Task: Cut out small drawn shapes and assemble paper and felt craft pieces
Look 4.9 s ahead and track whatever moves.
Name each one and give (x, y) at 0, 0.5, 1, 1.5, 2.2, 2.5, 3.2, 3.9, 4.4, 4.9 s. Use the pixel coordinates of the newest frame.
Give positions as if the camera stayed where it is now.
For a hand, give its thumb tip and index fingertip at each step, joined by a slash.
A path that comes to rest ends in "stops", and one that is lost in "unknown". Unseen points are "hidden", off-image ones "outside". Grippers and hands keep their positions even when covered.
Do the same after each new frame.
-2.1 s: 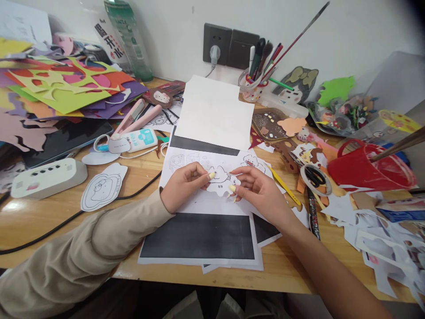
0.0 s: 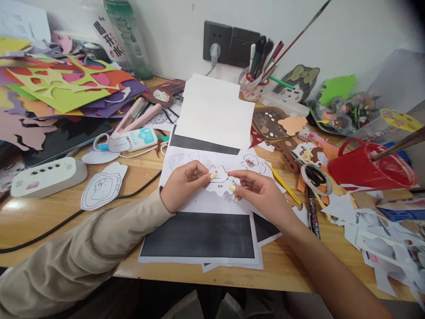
right hand: (235, 187)/(228, 175) (235, 187)/(229, 172) (235, 187)/(232, 178) (235, 187)/(230, 178) (235, 187)/(231, 176) (235, 186)/(232, 172) (236, 187)/(228, 173) (237, 187)/(225, 178) (237, 187)/(225, 178) (236, 190)/(222, 183)

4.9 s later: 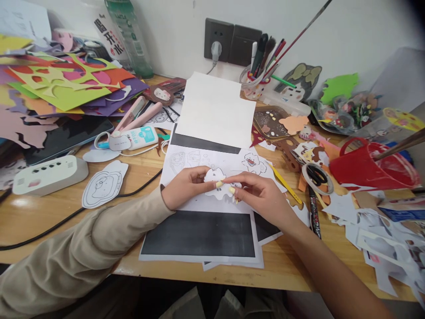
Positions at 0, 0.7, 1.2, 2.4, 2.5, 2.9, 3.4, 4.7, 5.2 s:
white cloud-shaped paper character cutout: (218, 183) (216, 187) (216, 188) (215, 188) (215, 188) (214, 186) (214, 185) (211, 171) (211, 171)
small round striped paper cutout: hidden hidden hidden (231, 190) (231, 190) (232, 185) (234, 181) (227, 186) (228, 186)
left hand: (221, 184)/(221, 181) (221, 188)/(222, 188) (222, 189)/(222, 188) (221, 189)/(220, 189) (221, 189)/(220, 189) (221, 186)/(221, 187) (221, 185)/(220, 183) (223, 186)/(223, 191) (223, 185)/(224, 188)
right hand: (237, 189)/(223, 182) (235, 191)/(230, 170) (234, 192)/(229, 171) (236, 185)/(232, 173) (236, 186)/(232, 174) (240, 182)/(234, 178) (241, 179)/(239, 175) (238, 186)/(233, 180) (237, 186)/(234, 184)

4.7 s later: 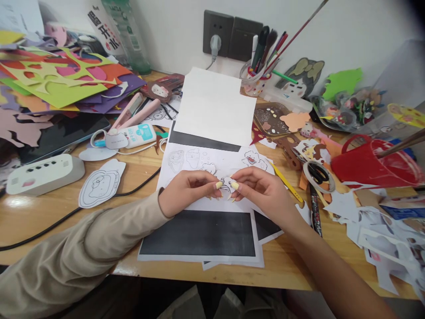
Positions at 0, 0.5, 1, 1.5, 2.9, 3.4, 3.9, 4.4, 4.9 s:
small round striped paper cutout: (226, 185) (228, 184) (228, 181) (229, 184) (228, 187) (227, 192) (226, 199) stops
left hand: (222, 185)/(223, 190) (222, 183)/(223, 186) (220, 181)/(222, 185) (221, 185)/(224, 187) (222, 184)/(221, 191) (224, 195)/(221, 200) (225, 199)/(219, 205) (226, 198)/(220, 204) (223, 189)/(217, 198)
right hand: (238, 184)/(233, 179) (237, 185)/(234, 183) (238, 185)/(234, 178) (239, 185)/(234, 179) (240, 181)/(239, 196) (235, 189)/(234, 198) (232, 193)/(233, 204) (233, 193)/(233, 202) (233, 191)/(234, 200)

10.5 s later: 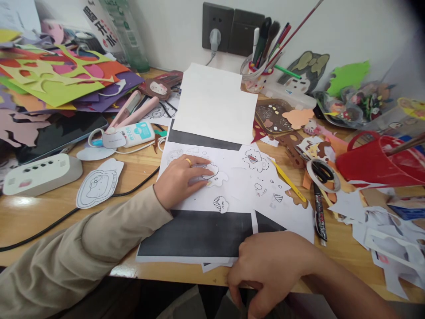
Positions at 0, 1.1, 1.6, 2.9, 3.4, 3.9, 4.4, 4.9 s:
small round striped paper cutout: (221, 204) (222, 206) (224, 201) (223, 191) (223, 191) (222, 191) (222, 187) (226, 193)
left hand: (206, 179)/(213, 174) (217, 210)/(224, 202) (218, 195)/(220, 202) (218, 190)/(215, 196) (218, 189)/(211, 199) (218, 190)/(210, 200) (218, 192)/(216, 195) (215, 195)/(219, 194)

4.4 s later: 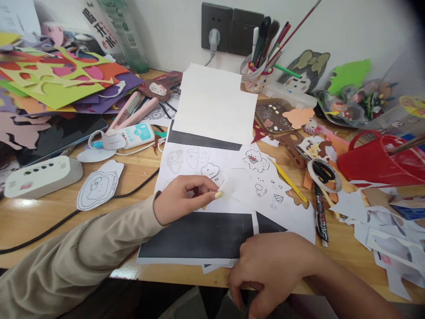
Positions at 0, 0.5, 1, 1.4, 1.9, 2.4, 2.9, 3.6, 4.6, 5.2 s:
small round striped paper cutout: (222, 188) (227, 194) (224, 187) (224, 187) (223, 184) (225, 187) (224, 197) (224, 197) (226, 192) (224, 200)
left hand: (218, 194)/(216, 197) (215, 196)/(219, 195) (212, 193)/(216, 191) (212, 192)/(217, 190) (211, 190)/(216, 188) (209, 191)/(216, 186) (217, 216)/(216, 207) (217, 216)/(219, 204) (220, 204)/(225, 185) (220, 205)/(229, 191)
right hand: outside/(243, 308) outside/(242, 308) outside/(242, 308) outside/(242, 309) outside/(243, 308) outside/(243, 308) (266, 288)/(250, 277) (290, 189)/(290, 190) (232, 197)/(232, 198) (232, 207)/(234, 212)

